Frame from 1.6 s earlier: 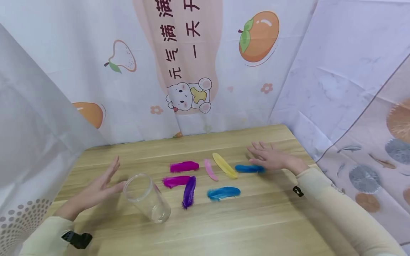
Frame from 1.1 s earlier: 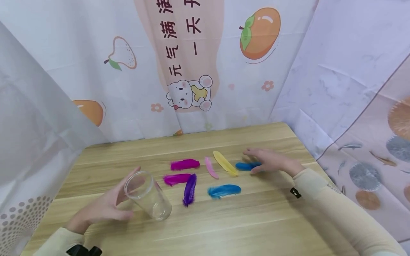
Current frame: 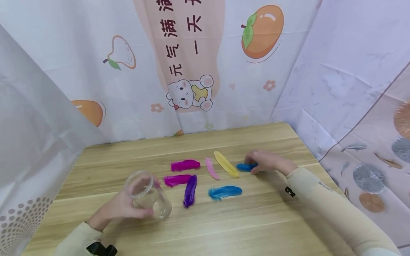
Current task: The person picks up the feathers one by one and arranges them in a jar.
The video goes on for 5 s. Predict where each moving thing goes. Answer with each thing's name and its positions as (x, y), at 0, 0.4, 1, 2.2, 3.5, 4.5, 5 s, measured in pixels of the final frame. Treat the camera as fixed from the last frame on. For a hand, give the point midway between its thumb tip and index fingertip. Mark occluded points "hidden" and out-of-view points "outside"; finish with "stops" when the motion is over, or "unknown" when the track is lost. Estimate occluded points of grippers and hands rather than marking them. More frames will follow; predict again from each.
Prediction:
clear plastic jar: (149, 196) (148, 187) stops
blue feather: (249, 168) (252, 170) (252, 170) (251, 172) (242, 161) (237, 159) (233, 158)
left hand: (150, 198) (148, 190) stops
right hand: (247, 170) (249, 173) (248, 172) (254, 174) (241, 162) (233, 156) (228, 154)

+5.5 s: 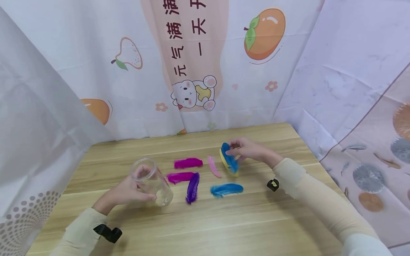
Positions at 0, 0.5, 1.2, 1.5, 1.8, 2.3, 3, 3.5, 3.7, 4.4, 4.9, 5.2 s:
blue feather: (229, 157) (222, 157) (213, 155) (210, 154) (206, 155) (198, 154) (184, 152) (168, 153) (164, 152) (144, 145) (142, 153) (142, 155)
right hand: (225, 153) (217, 153) (207, 149) (204, 148) (199, 149) (191, 147) (177, 145) (160, 146) (156, 144) (140, 137) (135, 145) (135, 147)

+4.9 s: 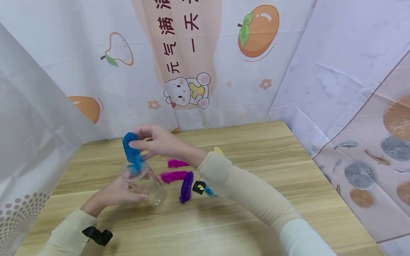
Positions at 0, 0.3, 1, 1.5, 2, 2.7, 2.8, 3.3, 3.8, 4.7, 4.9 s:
blue feather: (133, 153) (133, 155) (132, 158) (132, 159) (152, 190) stops
right hand: (125, 144) (125, 146) (124, 151) (124, 152) (123, 150) (124, 152) (124, 152) (132, 144) (161, 145) (186, 177) (187, 180)

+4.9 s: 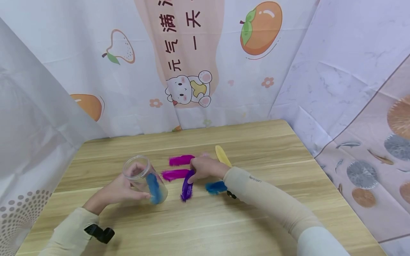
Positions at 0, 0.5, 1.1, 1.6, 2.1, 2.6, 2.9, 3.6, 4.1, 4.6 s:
purple feather: (187, 185) (187, 185) (187, 185) (186, 186) (186, 186) (185, 186) (186, 186) (183, 183) (176, 171) (165, 169)
right hand: (188, 179) (189, 183) (189, 183) (188, 184) (187, 184) (187, 185) (187, 185) (186, 180) (180, 171) (165, 166)

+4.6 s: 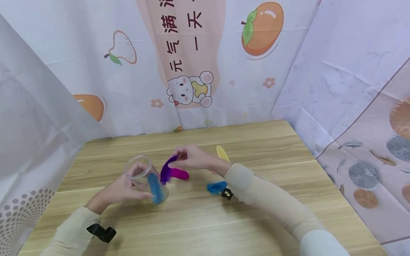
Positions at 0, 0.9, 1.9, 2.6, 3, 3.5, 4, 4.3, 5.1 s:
purple feather: (167, 169) (161, 167) (159, 157) (146, 140) (132, 145) (130, 152) (131, 154) (154, 191) (154, 191)
right hand: (167, 166) (156, 161) (152, 150) (139, 134) (125, 138) (120, 147) (121, 147) (122, 145) (141, 141)

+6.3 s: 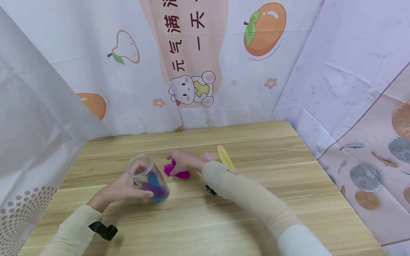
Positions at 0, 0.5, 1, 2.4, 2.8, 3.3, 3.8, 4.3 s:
magenta feather: (177, 173) (176, 172) (174, 173) (173, 174) (168, 168) (166, 158) (165, 144) (159, 140)
right hand: (166, 168) (169, 172) (171, 176) (171, 178) (164, 171) (166, 159) (162, 147) (154, 142)

